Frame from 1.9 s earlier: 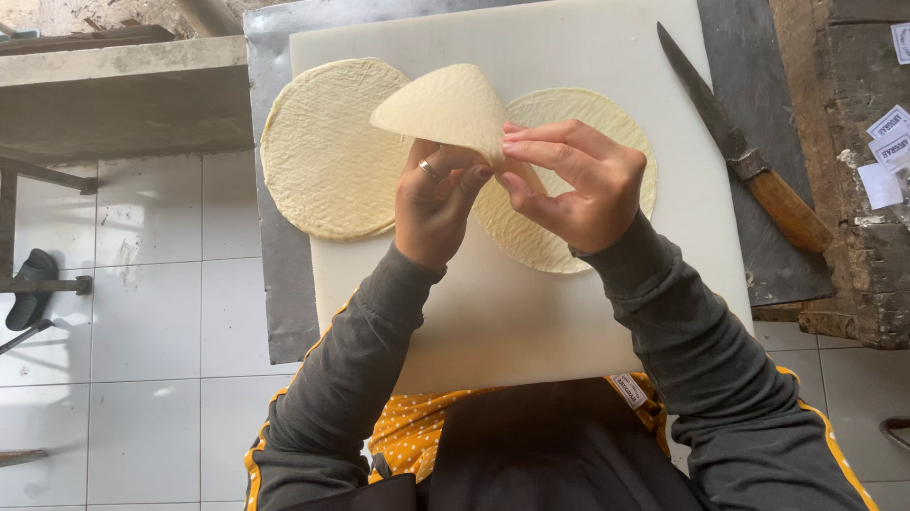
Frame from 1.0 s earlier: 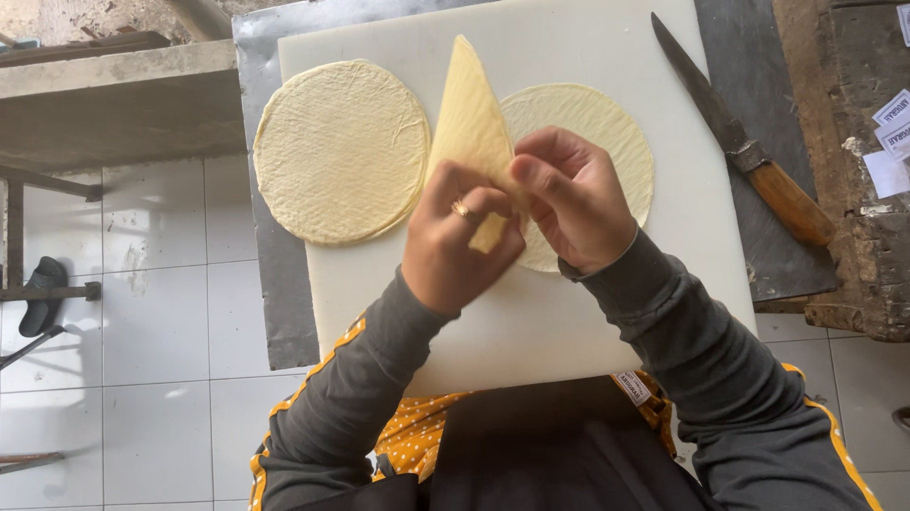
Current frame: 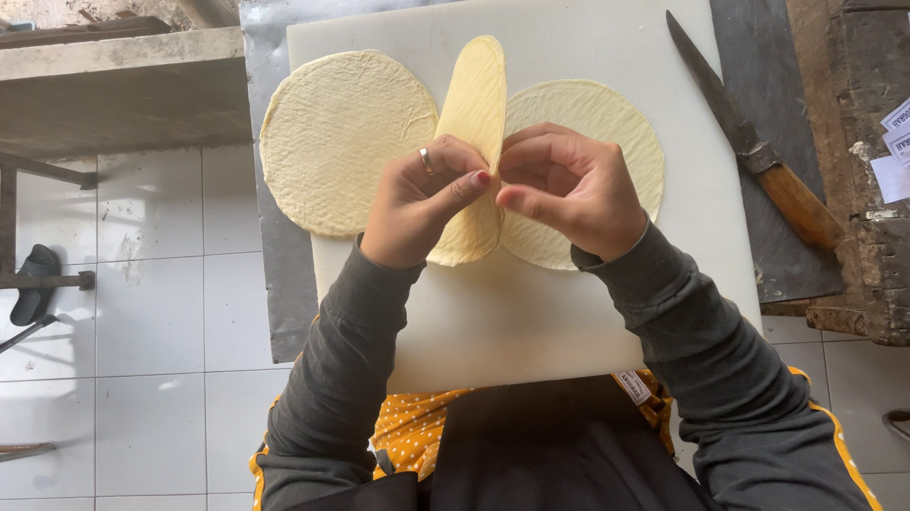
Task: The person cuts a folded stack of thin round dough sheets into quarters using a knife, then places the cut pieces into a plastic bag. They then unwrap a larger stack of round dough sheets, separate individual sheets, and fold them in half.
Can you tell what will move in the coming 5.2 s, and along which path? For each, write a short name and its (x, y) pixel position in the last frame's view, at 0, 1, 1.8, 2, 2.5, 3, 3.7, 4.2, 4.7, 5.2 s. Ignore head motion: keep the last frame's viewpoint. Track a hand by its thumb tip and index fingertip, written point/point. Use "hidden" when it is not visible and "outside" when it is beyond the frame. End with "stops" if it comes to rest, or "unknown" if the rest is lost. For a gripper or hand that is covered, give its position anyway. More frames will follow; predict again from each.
thin bunch of round dough sheets: (473, 142) (470, 152) (455, 192) (450, 214) (365, 125) (358, 155) stops
single round dough sheet: hidden (508, 198) (523, 199) (517, 225) (553, 113) (680, 242) (647, 424) (587, 176) (581, 169) (573, 171)
left hand: (482, 180)/(482, 180) (474, 172)/(462, 166) (458, 175)/(464, 155) (452, 184)/(479, 143) (302, 130)/(291, 82) (495, 178)/(445, 60) (526, 379)/(589, 307) (515, 134)/(508, 66) (499, 121)/(485, 62) (487, 157)/(486, 78)
right hand: (506, 195)/(502, 167) (505, 174)/(507, 153) (530, 174)/(518, 158) (531, 193)/(504, 170) (624, 111)/(615, 71) (661, 220)/(612, 140) (682, 412)/(620, 377) (629, 144)/(636, 71) (647, 127)/(666, 78) (634, 182)/(650, 142)

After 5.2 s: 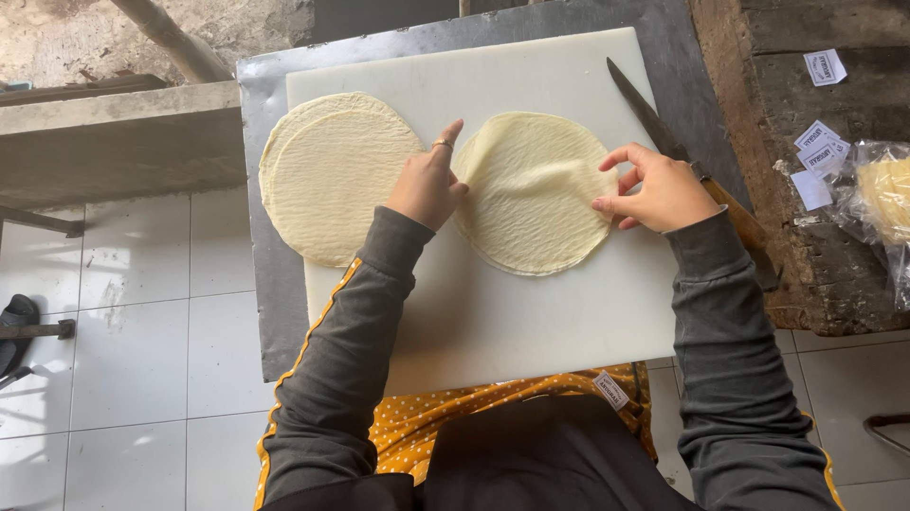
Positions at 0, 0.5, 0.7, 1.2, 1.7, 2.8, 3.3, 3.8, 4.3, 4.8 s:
thin bunch of round dough sheets: (341, 185) (341, 185) (341, 185) (341, 185) (363, 183) (363, 190) (353, 187) (358, 176) (367, 198) (387, 209)
left hand: (461, 187)/(456, 117) (468, 189)/(454, 114) (509, 234)/(506, 159) (430, 215)/(420, 216) (416, 185)/(421, 186) (418, 211)/(416, 204) (401, 205)/(405, 191) (410, 180)/(404, 180) (413, 190)/(406, 178) (409, 189)/(408, 177)
right hand: (593, 204)/(604, 169) (599, 208)/(617, 180) (550, 204)/(560, 147) (439, 185)/(442, 192) (439, 182)/(437, 165) (429, 203)/(425, 187) (441, 207)/(438, 184) (434, 197)/(437, 188) (436, 191)/(434, 179) (437, 187)/(443, 172)

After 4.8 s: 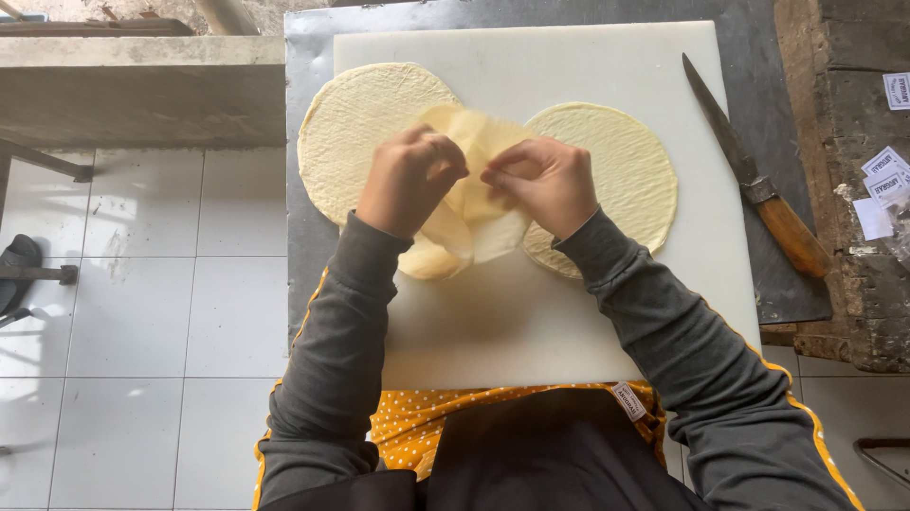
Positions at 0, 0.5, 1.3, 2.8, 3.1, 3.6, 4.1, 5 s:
thin bunch of round dough sheets: (438, 192) (487, 190) (499, 231) (503, 213) (502, 210) (526, 162) (389, 126) (368, 178)
single round dough sheet: hidden (422, 190) (445, 232) (426, 204) (441, 217) (351, 206) (215, 282) (592, 295)
left hand: (458, 172)/(459, 160) (423, 156)/(420, 136) (454, 168)/(438, 155) (399, 138)/(398, 141) (450, 178)/(439, 152) (319, 186)/(305, 163) (220, 271)/(148, 232) (518, 243)/(509, 231)
right hand: (487, 173)/(494, 159) (501, 152)/(506, 150) (486, 174)/(477, 162) (532, 183)/(500, 160) (524, 173)/(511, 157) (588, 126)/(578, 113) (413, 102)/(391, 74) (668, 245)/(665, 240)

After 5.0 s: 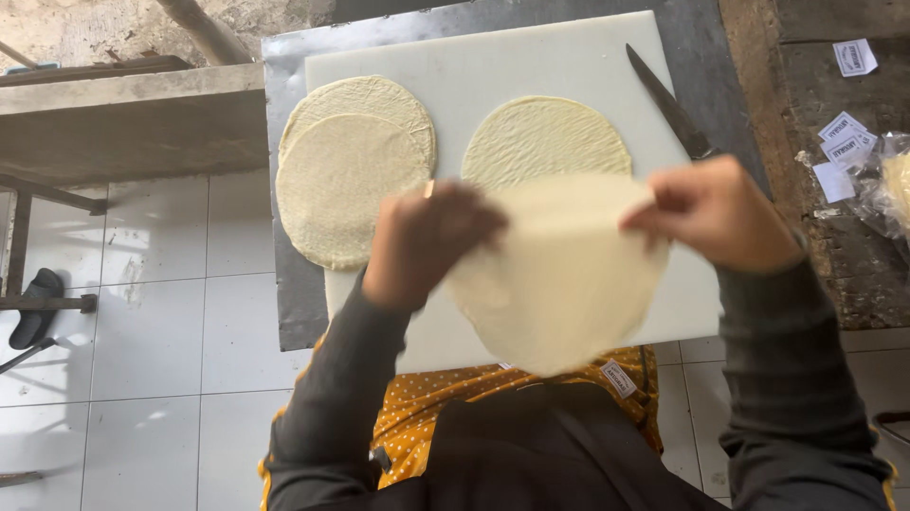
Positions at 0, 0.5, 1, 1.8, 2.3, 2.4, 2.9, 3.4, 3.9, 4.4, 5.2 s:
thin bunch of round dough sheets: (353, 190) (353, 190) (353, 190) (353, 190) (390, 169) stops
single round dough sheet: (557, 270) (561, 178) (558, 175) (561, 165) stops
left hand: (487, 227)/(479, 218) (487, 147)/(478, 109) (483, 156)/(472, 118) (441, 189)/(414, 173) (427, 155)/(424, 155) (427, 158)/(426, 158) (445, 177)/(438, 170) (438, 174)/(438, 169) stops
right hand: (635, 223)/(633, 220) (620, 141)/(631, 105) (619, 164)/(635, 118) (611, 155)/(630, 111) (436, 172)/(434, 166) (439, 174)/(437, 169) (457, 167)/(449, 170) stops

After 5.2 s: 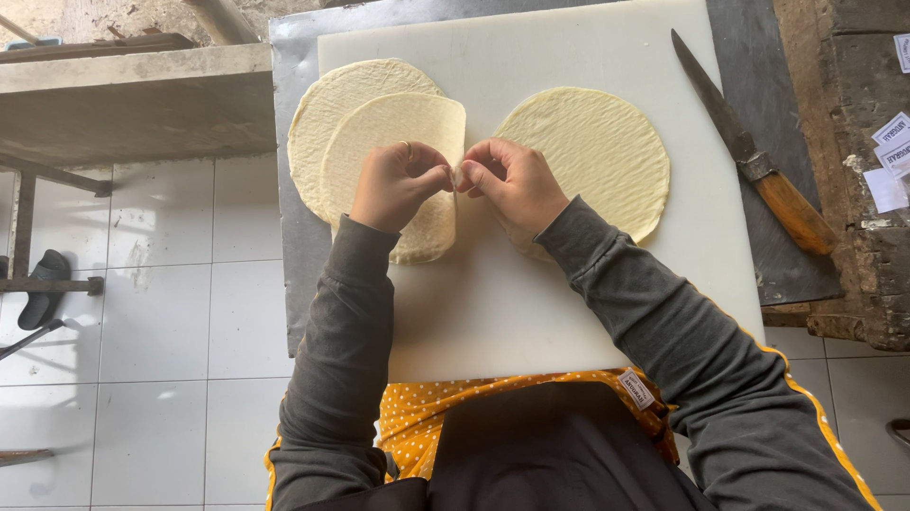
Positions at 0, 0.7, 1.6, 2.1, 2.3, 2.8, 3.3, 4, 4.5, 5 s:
thin bunch of round dough sheets: (394, 170) (393, 170) (391, 169) (392, 169) (388, 161) (396, 157) (403, 165) (418, 182) (426, 185) (439, 230)
single round dough sheet: hidden hidden hidden hidden hidden hidden (469, 156) (472, 172) (482, 172) (499, 217)
left hand: (445, 171)/(442, 167) (445, 167)/(445, 165) (458, 174)/(443, 178) (451, 169)/(439, 159) (436, 166)/(446, 162) (447, 155)/(430, 155) (419, 162)/(438, 145) (437, 168)/(444, 147) (416, 145)/(423, 136) (456, 176)/(452, 166)
right hand: (468, 165)/(462, 166) (462, 171)/(469, 170) (466, 173)/(474, 162) (463, 181)/(472, 173) (469, 171)/(458, 162) (468, 161)/(479, 155) (478, 154)/(472, 138) (481, 162)/(462, 142) (493, 140)/(487, 129) (476, 175)/(471, 162)

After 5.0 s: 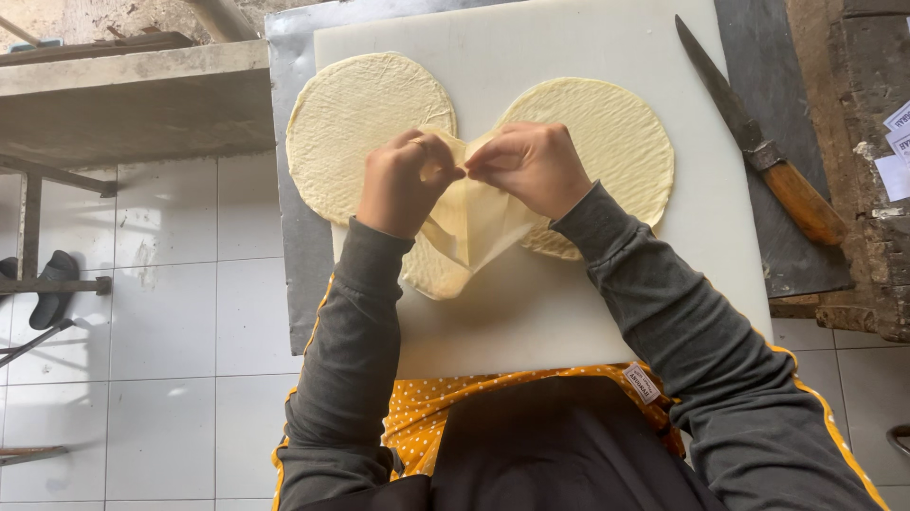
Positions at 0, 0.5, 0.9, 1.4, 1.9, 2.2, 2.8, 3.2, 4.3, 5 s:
thin bunch of round dough sheets: (438, 227) (443, 201) (441, 211) (428, 184) (401, 165) (390, 146) (383, 210) (383, 210) (383, 210) (389, 164)
single round dough sheet: (498, 213) (511, 201) (512, 212) (511, 183) (513, 171) (580, 108) (607, 245) (594, 132) (575, 172) (575, 172)
left hand: (454, 172)/(450, 163) (443, 163)/(424, 151) (461, 172)/(450, 155) (423, 159)/(430, 163) (396, 136)/(382, 133) (361, 130)/(351, 126) (578, 213)/(566, 135) (537, 174)/(528, 157) (387, 125)/(354, 102) (378, 127)/(347, 109)
right hand: (474, 171)/(469, 158) (484, 168)/(483, 150) (488, 169)/(479, 154) (523, 156)/(502, 149) (528, 137)/(510, 120) (638, 79)/(632, 49) (664, 230)/(645, 99) (660, 163)/(664, 150) (510, 156)/(502, 141) (481, 89)/(492, 86)

